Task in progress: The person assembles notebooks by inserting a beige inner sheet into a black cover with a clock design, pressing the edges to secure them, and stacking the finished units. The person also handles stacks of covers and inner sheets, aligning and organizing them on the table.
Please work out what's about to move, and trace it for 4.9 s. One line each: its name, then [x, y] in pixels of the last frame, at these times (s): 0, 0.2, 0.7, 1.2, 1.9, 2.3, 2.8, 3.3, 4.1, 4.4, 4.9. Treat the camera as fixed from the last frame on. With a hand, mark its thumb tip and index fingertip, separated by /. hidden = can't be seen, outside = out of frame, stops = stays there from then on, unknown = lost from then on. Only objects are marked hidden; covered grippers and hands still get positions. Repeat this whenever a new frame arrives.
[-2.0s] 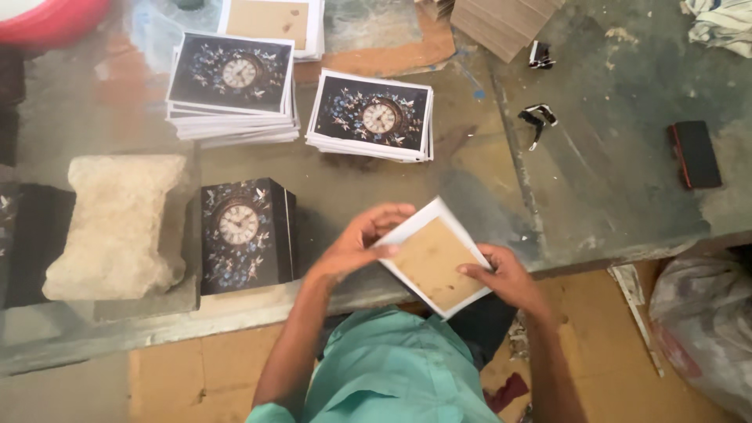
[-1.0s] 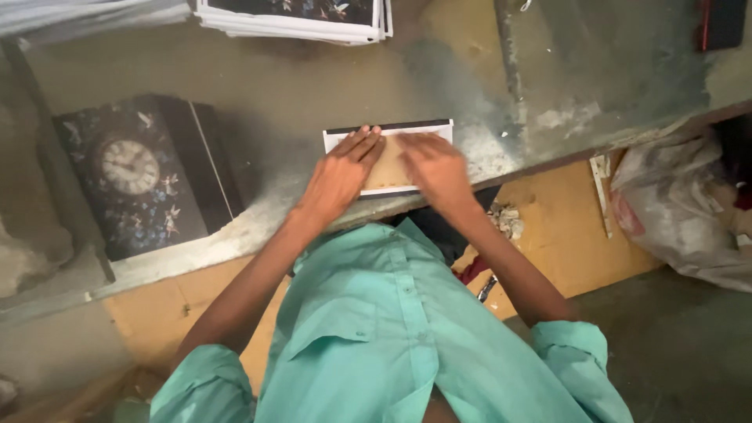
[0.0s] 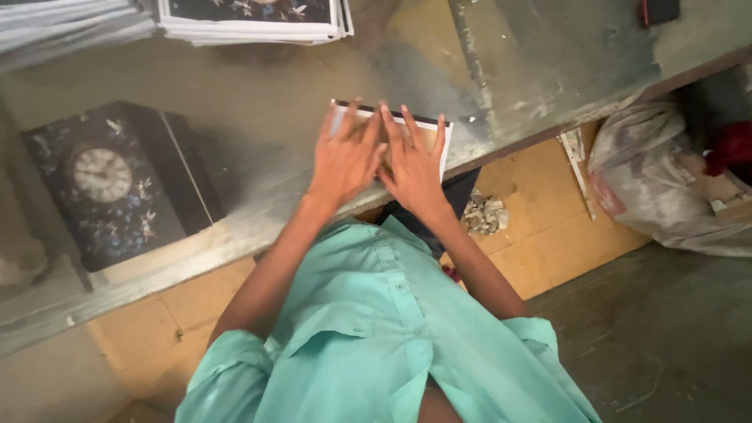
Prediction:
black clock-print cover with beige board: [389, 143] [387, 142] [388, 142] [385, 146] [386, 175] [385, 167] [372, 192] [371, 191] [387, 168] stops
left hand: [379, 145]/[376, 104] [354, 137]/[347, 95] [388, 140]/[378, 102] [391, 133]/[390, 116] [398, 148]/[385, 146] [365, 168]/[369, 155] [335, 170]/[347, 167] [326, 175]/[334, 175] [342, 116]/[354, 116] [338, 114]/[354, 119] [354, 113]/[362, 131]
right hand: [379, 165]/[393, 116] [405, 159]/[425, 119] [401, 154]/[425, 109] [370, 178]/[414, 125] [373, 196]/[449, 147] [392, 191]/[408, 159] [430, 163]/[417, 154] [415, 130]/[401, 130] [425, 108]/[422, 109] [420, 111]/[418, 113] [428, 119]/[424, 121]

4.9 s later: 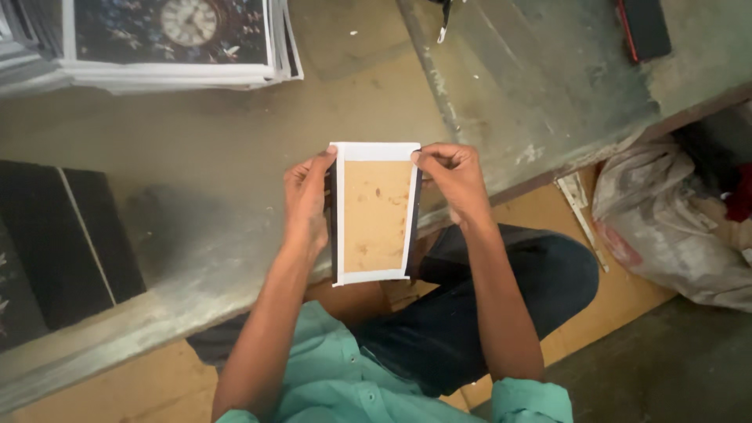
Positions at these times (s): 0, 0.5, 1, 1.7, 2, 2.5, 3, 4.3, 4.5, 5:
black clock-print cover with beige board: [375, 214] [381, 212] [366, 235] [360, 233] [361, 243] [357, 237] [392, 99] [357, 214] [354, 216] [357, 208]
left hand: [331, 149]/[341, 169] [347, 154]/[352, 154] [353, 210]/[358, 170] [342, 76]/[336, 54] [380, 138]/[400, 102] [419, 128]/[427, 103] [331, 151]/[328, 169] [324, 162]/[334, 163] [325, 162]/[335, 162] [324, 156]/[335, 154]
right hand: [417, 154]/[412, 156] [411, 166]/[409, 155] [387, 188]/[396, 169] [366, 233]/[373, 183] [362, 236]/[420, 153] [356, 235]/[427, 154] [438, 186]/[516, 135] [392, 153]/[388, 155] [389, 152]/[386, 144] [388, 151]/[419, 145]

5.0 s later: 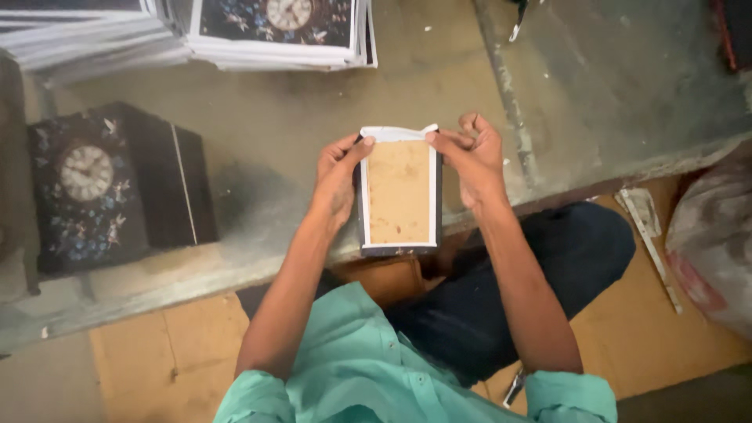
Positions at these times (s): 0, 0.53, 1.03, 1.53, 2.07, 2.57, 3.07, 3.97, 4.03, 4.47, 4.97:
black clock-print cover with beige board: [399, 192] [402, 192] [379, 207] [381, 209] [382, 209] [381, 210] [372, 204] [73, 195] [59, 211] [125, 226] [161, 229]
left hand: [371, 141]/[381, 140] [373, 143]/[383, 143] [361, 156]/[373, 145] [375, 190]/[380, 161] [376, 158]/[374, 143] [398, 128]/[424, 93] unknown
right hand: [431, 136]/[461, 131] [434, 137]/[468, 138] [416, 172]/[439, 164] [388, 213]/[392, 147] [391, 206]/[396, 166] [390, 206]/[398, 166] [386, 202]/[453, 132] [419, 170]/[474, 120] [417, 178]/[464, 124] [407, 193]/[442, 143] [398, 191]/[427, 140]

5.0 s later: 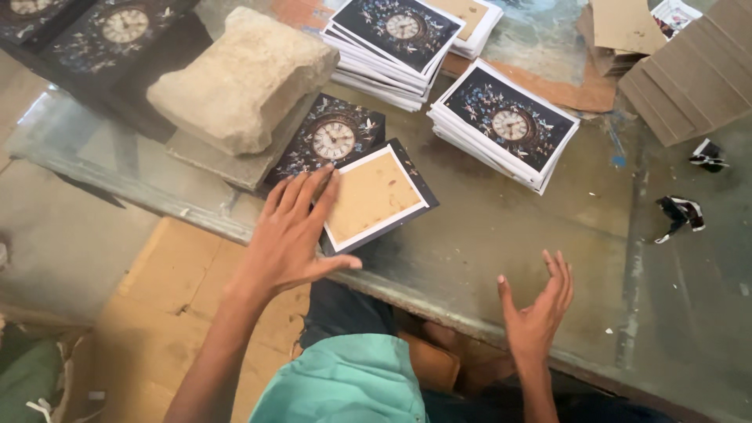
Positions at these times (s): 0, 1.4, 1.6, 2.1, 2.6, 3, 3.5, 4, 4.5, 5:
black clock-print cover with beige board: [370, 196] [331, 146] [330, 147] [328, 143] [332, 145] [338, 145] [319, 144] [320, 154] stops
left hand: [357, 256]/[338, 177] [352, 181]/[341, 142] [352, 180]/[339, 141] [348, 178]/[336, 138] [351, 175]/[329, 142] [399, 131]/[386, 96] [372, 115]/[374, 109] [449, 155]/[458, 117] [522, 171]/[526, 166] [532, 175]/[540, 163]
right hand: [499, 280]/[547, 255] [516, 279]/[544, 256] [518, 279]/[545, 256] [523, 279]/[546, 257] [516, 278]/[542, 258] [515, 280]/[543, 259] [519, 277]/[546, 258] [517, 275]/[542, 257] [525, 281]/[546, 262] [513, 282]/[533, 264]

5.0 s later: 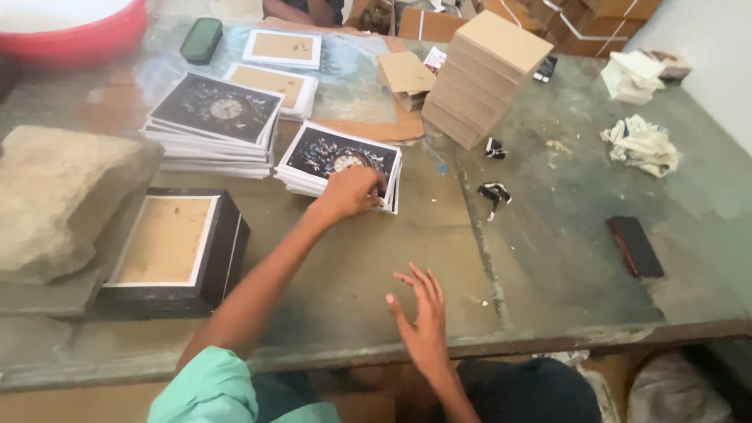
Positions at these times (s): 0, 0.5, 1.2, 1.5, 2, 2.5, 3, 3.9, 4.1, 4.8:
black clock-print cover with beige board: [340, 161] [341, 164] [336, 155] [339, 155] [341, 154] [429, 240] [370, 362] [383, 284] [379, 281] [384, 305]
left hand: [378, 203]/[380, 192] [380, 201]/[381, 197] [372, 164]/[366, 161] [370, 161]/[366, 160] [371, 150]/[369, 150] [374, 192]/[378, 188] [350, 338]/[387, 309] [354, 287]/[366, 263] [312, 282]/[327, 256] [363, 293]/[366, 293]
right hand: [390, 298]/[400, 275] [383, 303]/[394, 281] [373, 307]/[382, 283] [373, 310]/[383, 286] [373, 312]/[380, 289] [452, 297]/[480, 269] [429, 349]/[429, 333] [383, 295]/[393, 263] [400, 291]/[436, 254] [418, 315]/[424, 290]

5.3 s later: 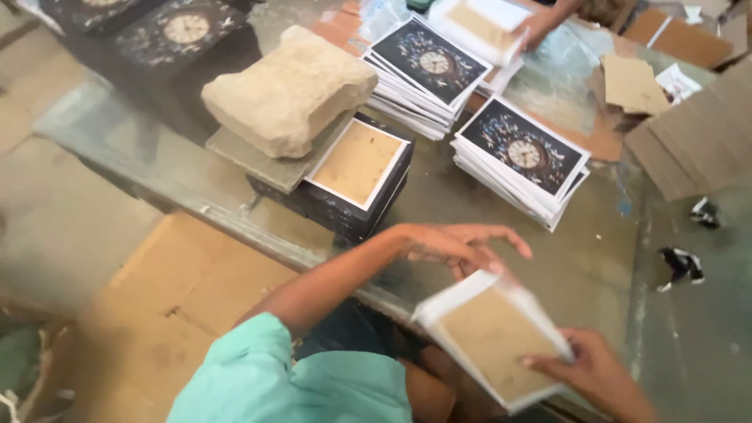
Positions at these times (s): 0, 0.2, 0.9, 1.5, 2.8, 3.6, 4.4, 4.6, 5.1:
black clock-print cover with beige board: [495, 338] [469, 325] [499, 285] [513, 283] [501, 303] [493, 320] [493, 328] [495, 315] [494, 316]
left hand: [489, 280]/[520, 260] [451, 304]/[488, 296] [475, 270]/[495, 253] [499, 255]/[501, 239] [509, 246]/[511, 258] [487, 291]/[507, 275] [501, 233]/[499, 229] [534, 227]/[545, 216] [566, 255]/[594, 240]
right hand: [523, 352]/[528, 342] [497, 337]/[505, 322] [523, 290]/[524, 281] [480, 319]/[534, 277] [548, 282]/[538, 280] [500, 322]/[515, 263] [501, 318]/[513, 289] [502, 311]/[536, 273] [501, 309]/[590, 277]

